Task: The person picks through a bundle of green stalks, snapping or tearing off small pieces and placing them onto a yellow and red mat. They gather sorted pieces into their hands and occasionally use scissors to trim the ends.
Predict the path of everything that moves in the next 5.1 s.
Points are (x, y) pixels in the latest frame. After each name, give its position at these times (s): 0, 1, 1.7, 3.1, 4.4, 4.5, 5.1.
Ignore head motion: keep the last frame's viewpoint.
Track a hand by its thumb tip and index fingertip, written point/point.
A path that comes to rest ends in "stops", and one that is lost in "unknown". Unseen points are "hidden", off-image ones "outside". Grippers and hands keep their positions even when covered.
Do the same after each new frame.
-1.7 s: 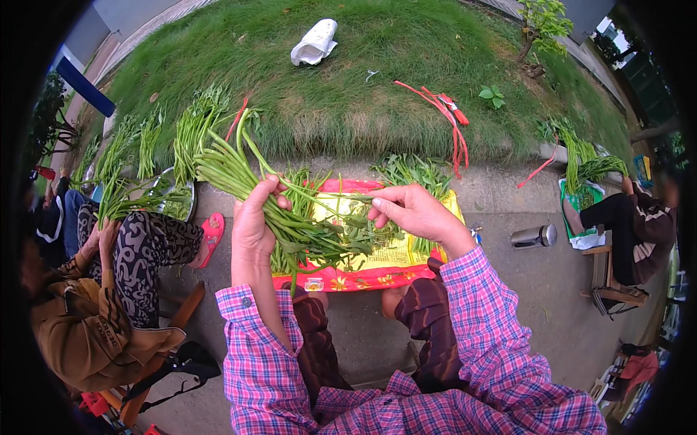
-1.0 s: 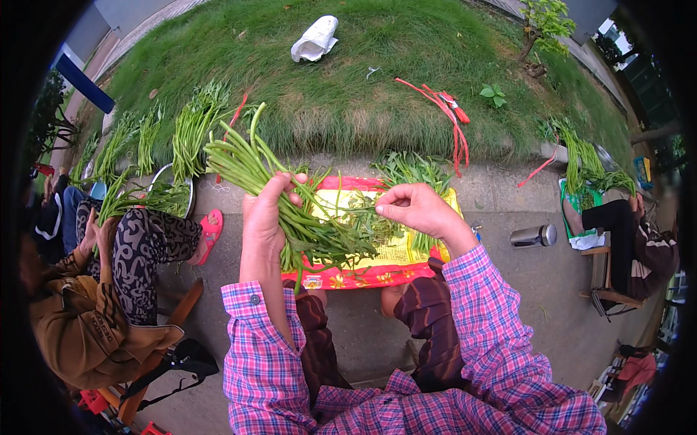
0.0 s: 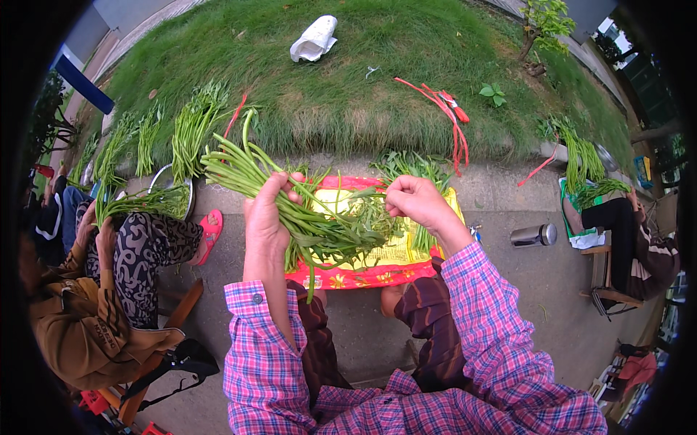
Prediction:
large bundle of green stalks: (277, 200) (343, 206) (313, 197) (295, 193) (285, 189) (293, 188) (339, 193)
small bunch of green stalks: hidden (394, 169) (416, 156) (389, 192) (409, 184) (413, 184) (412, 165)
left hand: (282, 173)/(284, 176) (370, 208)/(371, 200) (337, 186)/(342, 181) (319, 177)/(324, 176) (307, 178)/(307, 177) (322, 184)/(317, 179) (370, 210)/(365, 198)
right hand: (387, 196)/(387, 199) (399, 146)/(384, 151) (413, 140)/(396, 150) (364, 194)/(358, 199) (384, 188)/(387, 188) (388, 187)/(391, 187) (395, 148)/(381, 159)

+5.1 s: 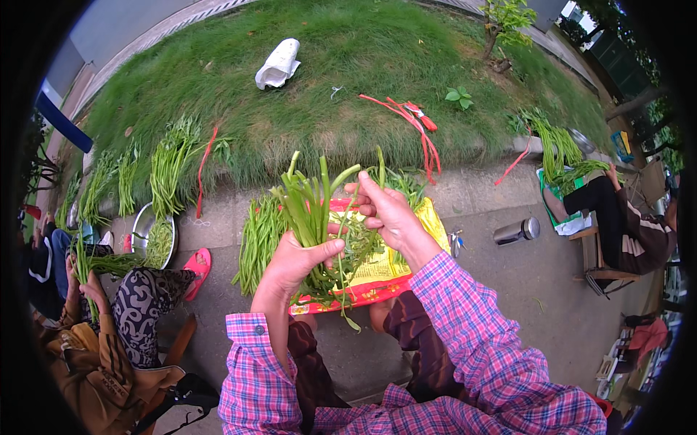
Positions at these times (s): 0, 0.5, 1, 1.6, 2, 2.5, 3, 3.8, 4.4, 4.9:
large bundle of green stalks: (313, 228) (262, 226) (220, 248) (239, 242) (248, 229) (289, 240) (257, 223) (237, 235) (236, 233) (294, 232)
small bunch of green stalks: (381, 190) (382, 196) (336, 241) (333, 232) (330, 242) (371, 224) (372, 249) (380, 262) (388, 252) (395, 224)
single long green stalk: (312, 220) (312, 220) (312, 220) (301, 201) (273, 186) (335, 193) (268, 182) hidden hidden hidden
left hand: (343, 242)/(339, 229) (289, 223)/(286, 219) (261, 240)/(256, 231) (265, 230)/(265, 228) (270, 216)/(269, 206) (324, 240)/(320, 225) (283, 205)/(280, 198) (231, 204)/(228, 206) (224, 206)/(224, 205) (327, 227)/(318, 216)
right hand: (363, 176)/(351, 188) (373, 179)/(363, 196) (323, 241)/(329, 247) (313, 233)/(319, 231) (301, 250)/(306, 241) (334, 225)/(328, 206) (338, 244)/(336, 256) (344, 261)/(348, 271) (368, 218)/(368, 225) (362, 212)/(367, 219)

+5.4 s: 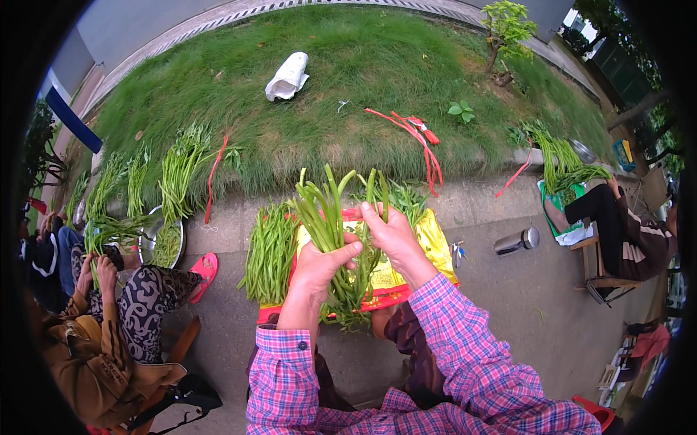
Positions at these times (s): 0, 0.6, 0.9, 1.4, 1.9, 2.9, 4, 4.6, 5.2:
large bundle of green stalks: (330, 239) (325, 239) (326, 241) (311, 231) (313, 232) (263, 225) (264, 236) (319, 239) (288, 232)
small bunch of green stalks: (379, 223) (379, 224) (374, 229) (398, 213) (387, 221) (378, 250) (386, 243) (395, 223) (402, 218)
left hand: (358, 245)/(353, 237) (350, 241)/(345, 230) (353, 235)/(350, 223) (328, 234)/(321, 229) (343, 229)/(335, 219) (284, 212)/(278, 211) (269, 211)/(263, 211) (344, 247)/(338, 239) (316, 231)/(311, 226)
right hand: (366, 202)/(359, 215) (354, 212)/(355, 217) (344, 222)/(344, 220) (377, 194)/(379, 194) (357, 213)/(360, 211) (352, 249)/(350, 255) (369, 224)/(372, 226) (374, 201)/(373, 206) (403, 189)/(388, 200)

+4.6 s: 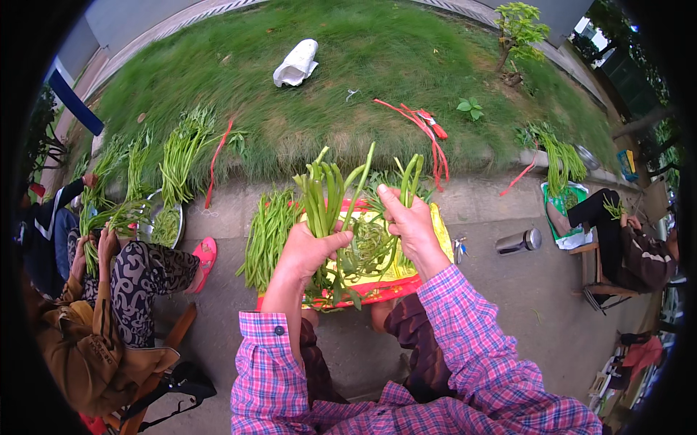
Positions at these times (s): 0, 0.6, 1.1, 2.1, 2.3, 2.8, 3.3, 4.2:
large bundle of green stalks: (323, 225) (291, 216) (263, 220) (311, 226) (282, 216) (325, 224) (315, 221) (295, 212)
small bunch of green stalks: (403, 212) (409, 207) (454, 201) (381, 223) (404, 210) (390, 217) (399, 209) (384, 217)
left hand: (349, 234)/(343, 226) (320, 217)/(315, 211) (284, 208)/(282, 204) (336, 221)/(337, 215) (307, 211)/(307, 210) (352, 227)/(347, 222) (343, 226)/(339, 222) (324, 206)/(320, 196)
right hand: (383, 188)/(380, 193) (412, 177)/(396, 189) (494, 168)/(474, 165) (354, 204)/(358, 204) (387, 183)/(389, 190) (371, 193)/(371, 198) (396, 176)/(382, 176) (362, 208)/(353, 216)

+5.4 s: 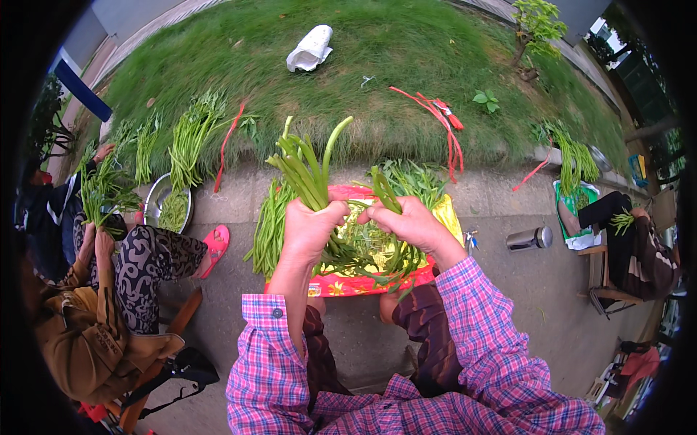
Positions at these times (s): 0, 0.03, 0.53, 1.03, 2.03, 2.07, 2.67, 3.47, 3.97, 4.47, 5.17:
large bundle of green stalks: (316, 201) (314, 201) (312, 203) (340, 212) (307, 204) (310, 204) (311, 203) (288, 204) (292, 202) (297, 202) (278, 205)
small bunch of green stalks: (397, 220) (398, 220) (405, 207) (407, 205) (442, 196) (442, 196) (424, 201) (388, 235) (393, 234) (394, 241) (400, 221)
left hand: (344, 205)/(342, 199) (342, 203)/(341, 198) (343, 197)/(336, 185) (370, 221)/(366, 212) (326, 208)/(323, 204) (330, 209)/(326, 205) (339, 205)/(333, 200) (315, 189)/(308, 194) (322, 197)/(312, 198) (323, 202)/(314, 201) (300, 189)/(290, 193)
right hand: (372, 211)/(364, 221) (372, 211)/(364, 222) (388, 185)/(376, 198) (385, 179)/(375, 182) (459, 156)/(443, 154) (457, 156)/(441, 154) (401, 183)/(395, 185) (355, 239)/(357, 237) (361, 239)/(365, 235) (369, 255)/(371, 245) (378, 215)/(378, 213)

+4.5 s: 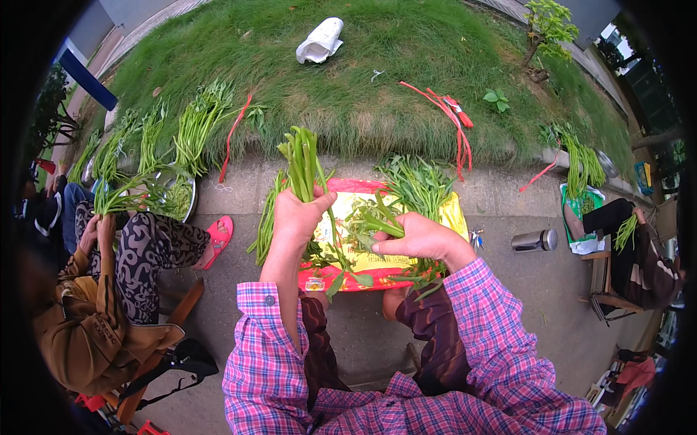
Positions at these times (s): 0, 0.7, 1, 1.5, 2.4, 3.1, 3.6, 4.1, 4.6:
large bundle of green stalks: (305, 194) (285, 195) (286, 198) (337, 210) (354, 216) (340, 206) (297, 194) (312, 198) (322, 202)
small bunch of green stalks: (403, 237) (410, 216) (424, 210) (441, 200) (415, 206) (415, 208) (455, 200) (441, 203) (435, 206)
left hand: (332, 194)/(322, 193) (308, 180)/(297, 184) (312, 189)/(303, 189) (369, 226)/(362, 218) (382, 234)/(379, 215) (367, 199)/(372, 192) (322, 180)/(330, 178) (341, 195)/(338, 196) (351, 202)/(348, 202)
right hand: (377, 250)/(378, 240) (387, 210)/(387, 207) (399, 197)/(394, 193) (437, 164)/(417, 171) (398, 181)/(392, 187) (393, 180)/(395, 186) (467, 159)/(462, 165) (450, 159)/(440, 166) (444, 161)/(434, 169)

